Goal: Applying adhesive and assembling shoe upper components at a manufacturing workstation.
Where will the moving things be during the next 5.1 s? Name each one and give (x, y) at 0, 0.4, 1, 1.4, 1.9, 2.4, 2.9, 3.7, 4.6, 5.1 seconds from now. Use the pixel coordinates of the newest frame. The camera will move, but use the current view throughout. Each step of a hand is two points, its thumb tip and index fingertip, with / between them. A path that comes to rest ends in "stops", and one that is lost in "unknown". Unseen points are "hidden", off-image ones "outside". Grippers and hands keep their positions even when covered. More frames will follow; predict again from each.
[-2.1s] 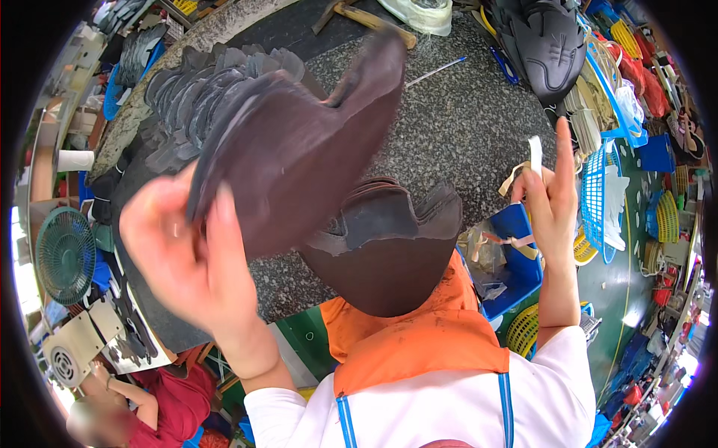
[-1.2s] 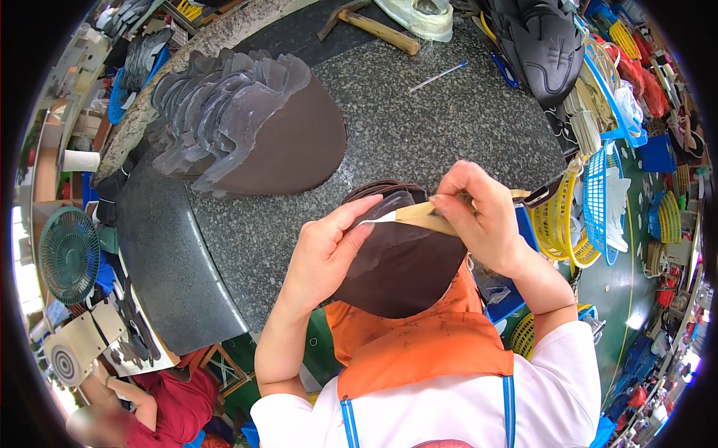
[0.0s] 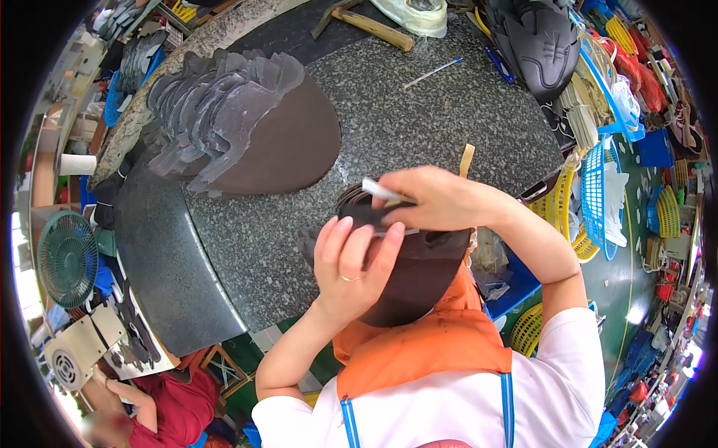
white adhesive tape strip with tan backing: (381, 192) (433, 184) (500, 156) (489, 149) (468, 162) (501, 162) (472, 158) (381, 276) (433, 208) (393, 232)
brown leather shoe upper: (404, 267) (402, 266) (391, 253) (391, 253) (391, 253) (391, 253) hidden hidden hidden hidden
brown leather shoe upper: (278, 137) (278, 137) (278, 137) (278, 137) (255, 133) (259, 139) (382, 249) (363, 273) (395, 258) (391, 263)
left hand: (382, 245)/(400, 232) (388, 251)/(386, 243) (244, 156)/(216, 136) (218, 148)/(193, 135) (204, 144)/(192, 125) (184, 156)/(173, 149) (335, 226)/(334, 192) (344, 232)/(343, 205) (362, 231)/(364, 196) (349, 219)/(351, 192)
right hand: (387, 218)/(389, 205) (403, 250)/(401, 234) (487, 161)/(486, 143) (476, 156)/(475, 154) (462, 171)/(462, 168) (492, 171)/(497, 171) (461, 171)/(467, 166) (393, 261)/(397, 256) (414, 230)/(412, 197) (395, 235)/(371, 168)

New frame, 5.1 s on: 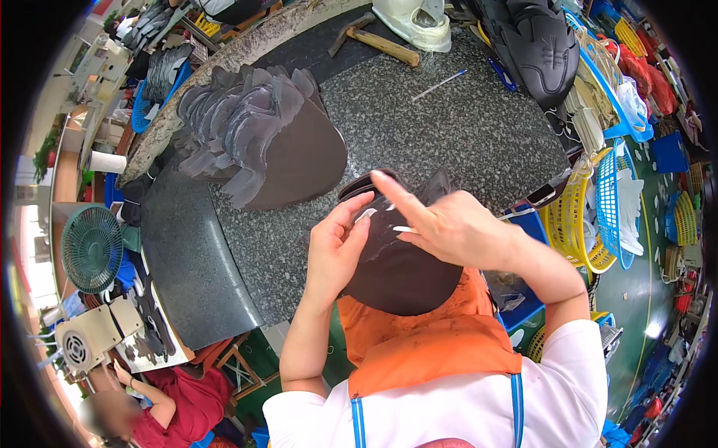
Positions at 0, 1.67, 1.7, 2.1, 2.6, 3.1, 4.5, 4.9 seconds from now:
white adhesive tape strip with tan backing: (404, 230) (396, 197) (392, 208) (400, 238) (423, 194) (488, 173) (389, 211) (391, 197)
brown leather shoe upper: (404, 263) (414, 264) (416, 265) (408, 262) (397, 253) (388, 252) hidden hidden
brown leather shoe upper: (292, 155) (292, 155) (292, 155) (292, 155) (292, 155) (288, 147) (394, 252) (407, 265)
left hand: (365, 219)/(368, 194) (396, 262)/(409, 254) (392, 257)/(405, 250) (396, 250)/(398, 229) (335, 232)/(322, 209) (243, 170)/(234, 167) (359, 229)/(365, 202) (387, 266)/(401, 253)
right hand: (407, 234)/(384, 170) (412, 216)/(407, 194) (410, 225)/(398, 199) (397, 229)/(398, 216) (421, 212)/(418, 192) (484, 179)/(478, 151) (410, 214)/(414, 195) (404, 221)/(395, 203)

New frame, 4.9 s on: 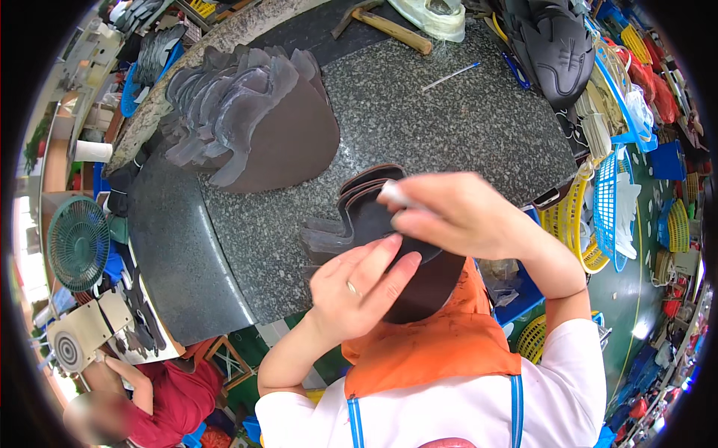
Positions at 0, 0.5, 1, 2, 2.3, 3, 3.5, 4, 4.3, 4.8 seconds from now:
white adhesive tape strip with tan backing: (395, 195) (396, 215) (397, 235) (394, 223) (394, 219) (401, 177) (465, 177) (522, 179) (521, 279) (467, 248)
brown leather shoe upper: (413, 271) (405, 271) (384, 264) hidden hidden hidden hidden hidden hidden hidden
brown leather shoe upper: (284, 134) (284, 134) (284, 134) (407, 280) (403, 268) (422, 267) (412, 279) (399, 268) hidden hidden
brown leather shoe upper: hidden hidden hidden (276, 127) (276, 127) (276, 127) (276, 127) (281, 126) (404, 255) (421, 274)
left hand: (389, 269)/(406, 257) (389, 257)/(392, 237) (268, 149)/(241, 131) (379, 235)/(391, 187) (363, 234)/(373, 197) (393, 251)/(408, 232) (390, 260)/(384, 239) (232, 110)/(209, 99) (331, 224)/(327, 194) (382, 231)/(397, 195)
right hand: (409, 221)/(399, 201) (409, 255)/(400, 237) (407, 263)/(401, 229) (402, 240)/(406, 227) (425, 217)/(431, 201) (394, 202)/(397, 186) (409, 255)/(407, 240) (512, 184)/(507, 170) (488, 254)/(490, 248) (400, 238)/(416, 228)

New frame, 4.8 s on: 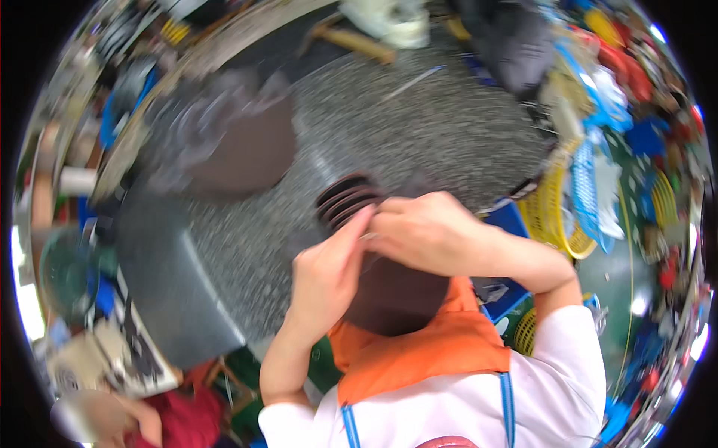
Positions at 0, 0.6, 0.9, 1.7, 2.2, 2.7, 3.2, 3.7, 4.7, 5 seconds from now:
white adhesive tape strip with tan backing: (435, 249) (378, 229) (358, 241) (362, 231) (388, 210) (366, 196) (442, 227) (448, 177) (460, 183) (353, 245)
brown leather shoe upper: (395, 280) (384, 273) (380, 284) (390, 279) (395, 280) (398, 277) (395, 292) (380, 287) (181, 301) (181, 301)
brown leather shoe upper: (245, 143) (245, 143) (245, 143) (245, 143) (245, 143) (245, 143) (245, 143) (245, 143) (272, 158) (351, 276)
left hand: (353, 245)/(362, 209) (310, 227)/(313, 201) (300, 243)/(302, 211) (341, 257)/(343, 226) (390, 325)/(405, 310) (379, 268)/(389, 240) (365, 278)/(368, 268) (345, 246)/(313, 191) (257, 151)/(249, 140) (337, 238)/(338, 210)
right hand: (371, 249)/(386, 238) (472, 277)/(454, 271) (402, 241)/(422, 232) (382, 219)/(400, 221) (388, 235)/(391, 218) (369, 204)/(368, 196) (401, 282)/(396, 270) (440, 167)/(428, 159) (454, 199)/(453, 138) (371, 237)/(321, 197)

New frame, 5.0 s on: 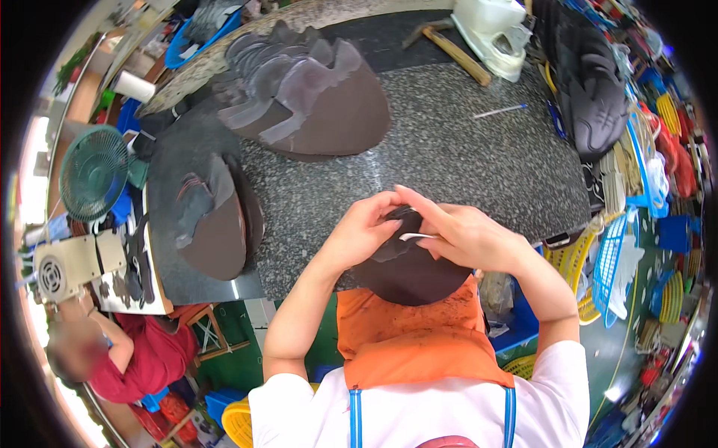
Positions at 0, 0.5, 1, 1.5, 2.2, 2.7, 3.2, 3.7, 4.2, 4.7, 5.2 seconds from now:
white adhesive tape strip with tan backing: (416, 236) (422, 223) (420, 217) (425, 174) (445, 239) (554, 203) (418, 227) (426, 227) (425, 238) (419, 216) (421, 179)
brown leather shoe upper: (409, 263) (423, 261) (430, 261) (433, 264) (410, 260) (413, 265) hidden hidden hidden hidden hidden
brown leather shoe upper: (334, 106) (334, 106) (334, 106) (334, 106) (334, 106) (336, 125) (418, 275) (413, 267) (417, 267) (424, 266) (428, 273)
left hand: (399, 224)/(409, 199) (393, 229)/(402, 204) (399, 234)/(410, 216) (414, 245)/(426, 225) (367, 187)/(360, 155) (286, 140)/(267, 124) (411, 246)/(424, 210) (397, 222)/(408, 200) (391, 224)/(398, 199) (399, 234)/(410, 212) (413, 252)/(425, 234)
right hand: (433, 236)/(407, 181) (444, 219)/(449, 204) (436, 218)/(453, 222) (424, 198)/(426, 183) (437, 258)/(433, 234) (535, 214)/(554, 176) (440, 239)/(415, 182) (461, 224)/(461, 188) (457, 225)/(462, 183) (435, 212)/(449, 214) (421, 203)/(423, 190)

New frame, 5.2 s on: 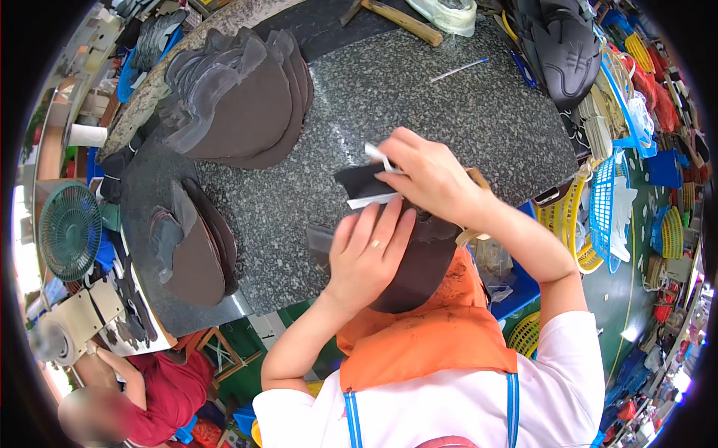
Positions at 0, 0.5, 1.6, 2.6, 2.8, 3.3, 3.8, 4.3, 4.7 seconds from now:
white adhesive tape strip with tan backing: (379, 157) (481, 207) (401, 207) (389, 215) (410, 214) (396, 173) (476, 213) (524, 197) (466, 189)
brown leather shoe upper: (240, 112) (240, 112) (376, 255) (399, 262) (407, 264) (414, 257) (407, 268) (391, 257) (201, 241)
left hand: (388, 236)/(397, 215) (374, 252)/(362, 230) (339, 211)/(337, 185) (365, 229)/(372, 201) (385, 253)/(398, 232) (395, 242)/(405, 221) (380, 250)/(377, 222) (355, 224)/(339, 203) (178, 193)/(146, 174)
right hand: (385, 183)/(384, 168) (399, 247)/(393, 228) (421, 221)/(415, 212) (411, 217)/(429, 212) (410, 207)/(433, 211) (394, 183)/(392, 175) (406, 242)/(405, 228) (522, 159)/(507, 163) (458, 196)/(450, 194)

